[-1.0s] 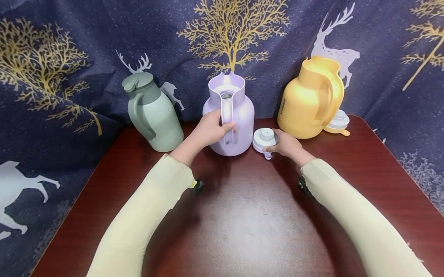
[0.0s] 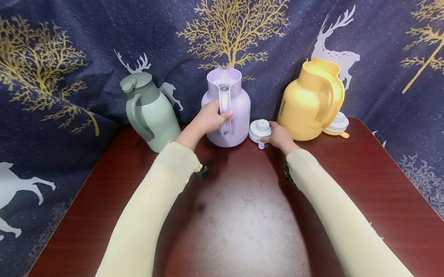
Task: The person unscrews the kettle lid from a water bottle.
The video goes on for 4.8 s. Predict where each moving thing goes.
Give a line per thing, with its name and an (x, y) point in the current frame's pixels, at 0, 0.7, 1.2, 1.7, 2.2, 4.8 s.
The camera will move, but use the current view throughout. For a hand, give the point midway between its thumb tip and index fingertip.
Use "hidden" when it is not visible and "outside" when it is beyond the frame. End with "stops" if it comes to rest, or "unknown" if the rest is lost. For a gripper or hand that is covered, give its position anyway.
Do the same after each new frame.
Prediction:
left hand: (229, 111) (229, 110) (229, 110) (228, 109) (229, 110) (132, 117)
right hand: (264, 130) (263, 127) (263, 125) (262, 123) (262, 121) (164, 115)

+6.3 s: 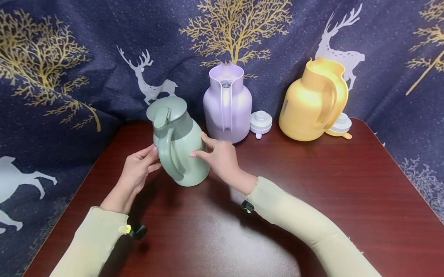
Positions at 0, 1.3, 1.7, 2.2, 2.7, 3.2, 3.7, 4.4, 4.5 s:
green thermos kettle: (182, 149) (211, 159) (224, 160) (235, 161) stops
green kettle lid with lever: (166, 110) (205, 118) (223, 119) (235, 119) stops
left hand: (157, 143) (187, 155) (201, 154) (212, 154) (209, 154) (226, 166) (232, 172) stops
right hand: (195, 143) (231, 154) (245, 156) (256, 157) (257, 159) (256, 158) (257, 159) (258, 155) (259, 146)

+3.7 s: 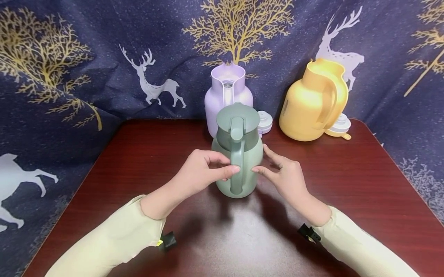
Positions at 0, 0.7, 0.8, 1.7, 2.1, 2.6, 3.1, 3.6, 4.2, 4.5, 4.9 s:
right hand: (258, 158) (260, 154) (261, 145) (231, 119) (233, 120) (237, 120) (245, 123) (247, 121) (238, 124) stops

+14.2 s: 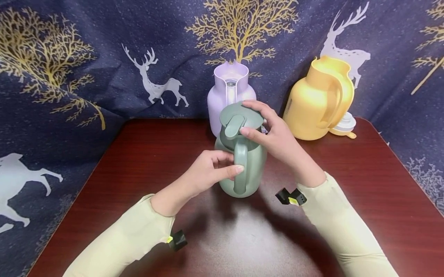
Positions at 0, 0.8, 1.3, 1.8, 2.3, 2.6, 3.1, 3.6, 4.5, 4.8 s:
right hand: (242, 116) (243, 114) (250, 111) (246, 118) (247, 116) (247, 110) (246, 111) (244, 109) (240, 118) (241, 116)

